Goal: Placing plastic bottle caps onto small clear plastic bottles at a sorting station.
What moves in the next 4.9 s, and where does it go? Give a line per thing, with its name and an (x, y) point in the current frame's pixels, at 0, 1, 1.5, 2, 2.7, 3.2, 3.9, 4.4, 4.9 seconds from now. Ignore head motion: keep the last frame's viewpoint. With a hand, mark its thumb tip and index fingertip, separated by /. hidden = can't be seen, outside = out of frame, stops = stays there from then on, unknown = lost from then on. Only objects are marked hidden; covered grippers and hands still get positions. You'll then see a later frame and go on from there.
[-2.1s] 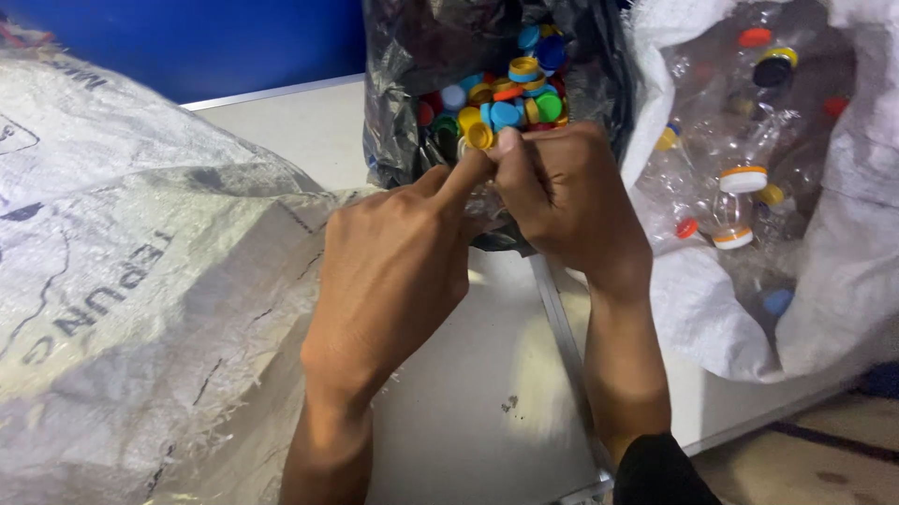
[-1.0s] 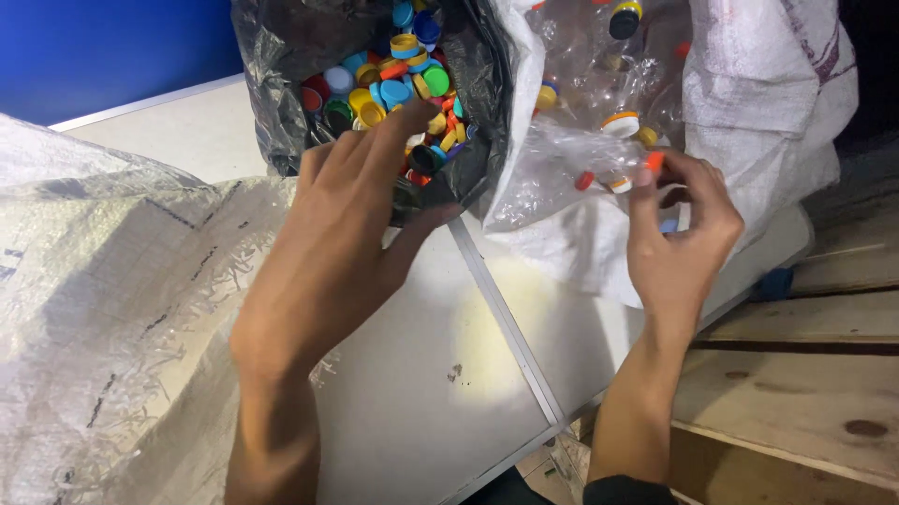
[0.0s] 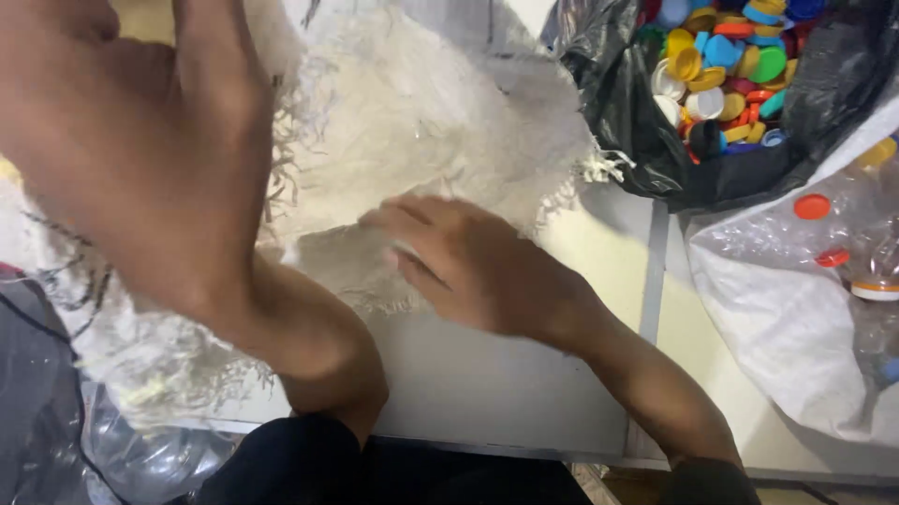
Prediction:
clear plastic bottle with red neck ring: hidden hidden hidden (712, 120) outside outside (734, 119) (772, 90) (750, 81)
orange bottle cap: hidden hidden hidden hidden hidden hidden (844, 141) outside (882, 82)
white woven sack with printed lettering: (337, 126) (276, 104) (387, 36) (389, 44) stops
left hand: (251, 49)/(261, 31) outside (425, 2)/outside (547, 160)/outside outside outside (734, 180)/(806, 34) (796, 163)/(836, 24) (694, 120)/outside
right hand: (398, 261)/(375, 222) (271, 156)/(261, 130) (378, 183)/(370, 148) (855, 164)/(876, 66) (832, 82)/(852, 13) (782, 129)/(813, 97) (865, 115)/(888, 61) (875, 125)/outside (898, 60)/(891, 84)

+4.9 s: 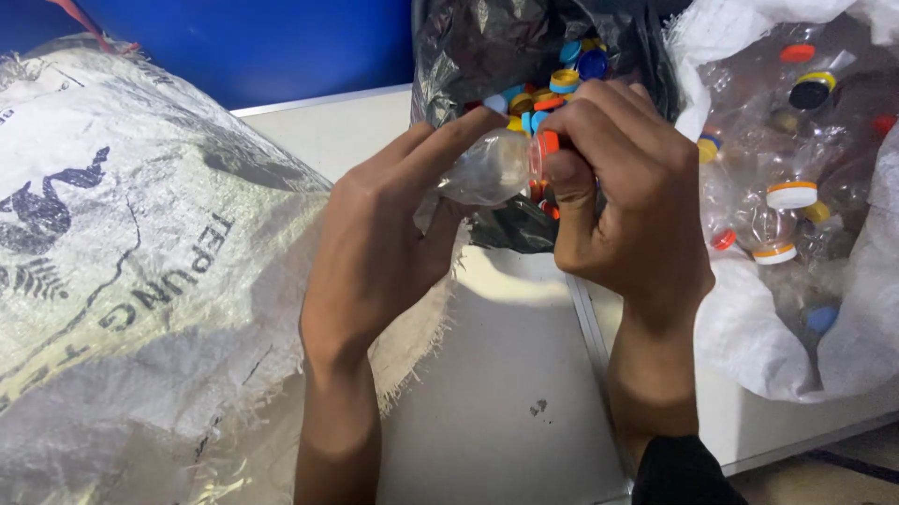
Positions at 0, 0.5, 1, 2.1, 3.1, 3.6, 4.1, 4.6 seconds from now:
clear plastic bottle with red neck ring: (480, 171) (465, 161) (448, 170) (484, 174) (743, 136) (757, 161) hidden hidden
orange bottle cap: (546, 154) (521, 144) (501, 147) (506, 145) outside (890, 160) (774, 152) (774, 152)
white woven sack with printed lettering: (162, 274) (162, 274) (162, 274) (162, 274) (162, 274) (162, 274) (275, 279) (40, 446)
left hand: (466, 203)/(495, 106) (450, 191)/(483, 87) (444, 199)/(468, 107) (453, 214)/(495, 107) (561, 226)/(613, 99) (420, 214)/(404, 132) (240, 236)/(240, 208) (92, 280)/(119, 288)
right hand: (537, 146)/(560, 149) (534, 141)/(546, 115) (516, 150)/(521, 109) (552, 154)/(559, 130) (818, 161)/(819, 148) (818, 165)/(850, 131) (744, 161)/(757, 126) (255, 324)/(248, 280)

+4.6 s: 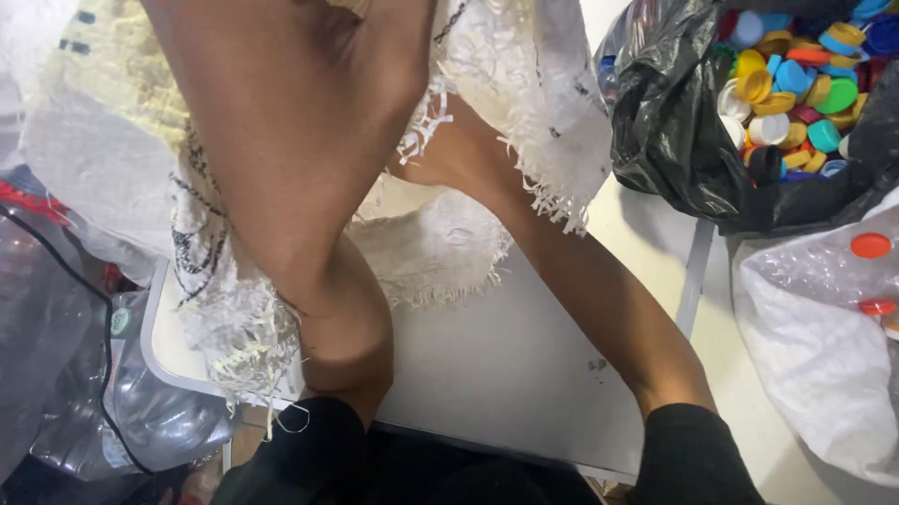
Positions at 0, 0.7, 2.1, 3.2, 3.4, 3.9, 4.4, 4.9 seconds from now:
cloudy clear plastic bottle: hidden (532, 158) outside (821, 117) (857, 136) (891, 112) outside hidden
white bottle cap: hidden hidden (881, 118) outside outside outside outside outside
white woven sack with printed lettering: (281, 140) (284, 149) (438, 66) stops
left hand: outside/(399, 19) outside (793, 68)/outside (852, 172)/(825, 82) (868, 192)/outside (833, 186)/outside outside outside
right hand: (393, 161)/(403, 116) (517, 215)/(544, 135) (855, 136)/(885, 93) outside outside outside outside outside

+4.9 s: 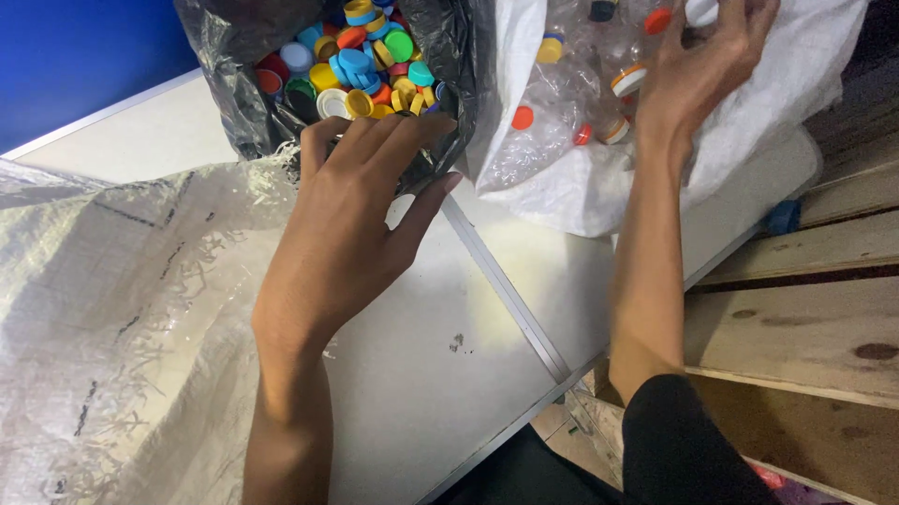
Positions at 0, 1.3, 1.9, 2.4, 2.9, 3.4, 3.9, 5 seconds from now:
clear plastic bottle with blue neck ring: hidden hidden hidden hidden hidden (52, 344) (204, 110) (128, 179)
dark blue bottle cap: (381, 2) (381, 2) (381, 2) (381, 2) (381, 2) (381, 2) hidden outside
white woven sack with printed lettering: (119, 323) (119, 323) (119, 323) (119, 323) outside outside outside outside
left hand: (455, 185)/(448, 129) (390, 187)/(381, 123) (286, 208)/(258, 156) outside outside outside (50, 250)/outside (161, 214)/(93, 113)

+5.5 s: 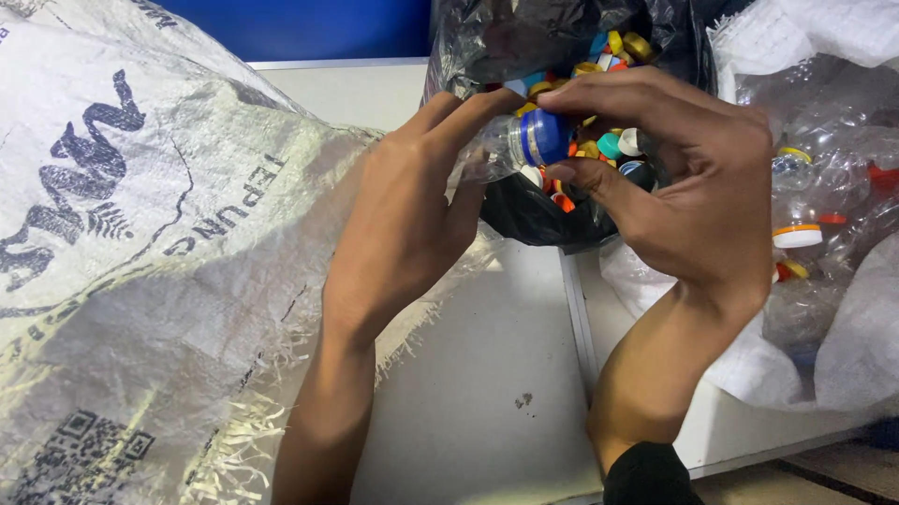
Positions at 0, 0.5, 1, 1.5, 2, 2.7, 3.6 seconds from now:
clear plastic bottle with blue neck ring: (487, 151) (508, 155) (512, 163) (477, 169) (515, 171) (506, 178) (532, 217)
dark blue bottle cap: (545, 137) (555, 130) (554, 127) (536, 135) (591, 129) (587, 141) hidden
left hand: (480, 165)/(510, 92) (474, 187)/(524, 91) (477, 172)/(529, 94) (526, 200)/(510, 100) (552, 203)/(524, 75) (534, 220)/(547, 102) (560, 249)/(588, 143)
right hand: (549, 166)/(562, 95) (529, 150)/(572, 111) (535, 140)/(574, 117) (529, 144)/(543, 99) (598, 136)/(607, 77) (578, 166)/(585, 141) (608, 132)/(613, 190)

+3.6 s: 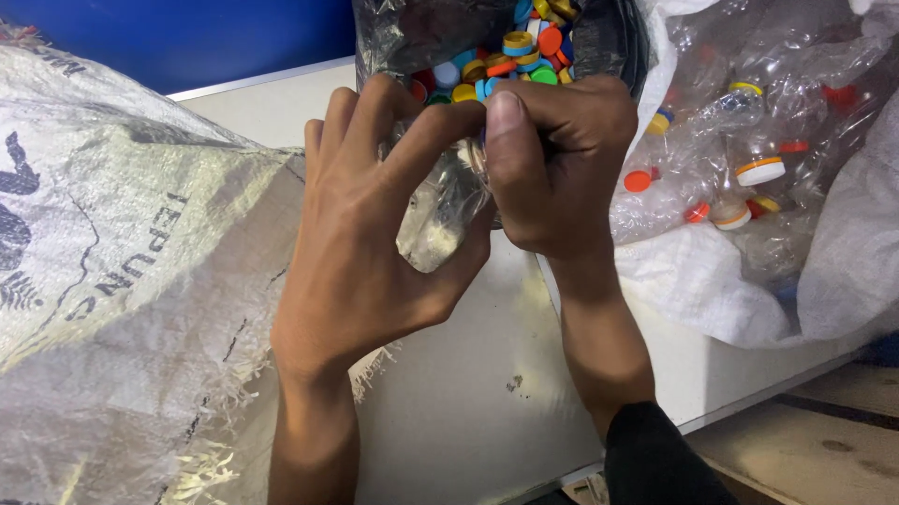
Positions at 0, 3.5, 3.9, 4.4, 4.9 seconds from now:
clear plastic bottle with blue neck ring: (438, 203) hidden hidden (753, 109) (753, 109)
clear plastic bottle with red neck ring: hidden hidden (262, 335) (395, 158) (210, 103)
white woven sack with printed lettering: (133, 274) outside (7, 335) (114, 298) (114, 298)
left hand: (479, 230)/(473, 118) outside outside (411, 152)/(375, 88) (271, 132)/(168, 82)
right hand: (496, 102)/(523, 161) (87, 294)/(61, 246) (296, 369)/(259, 307) (483, 291)/(463, 195) (572, 128)/(564, 101)

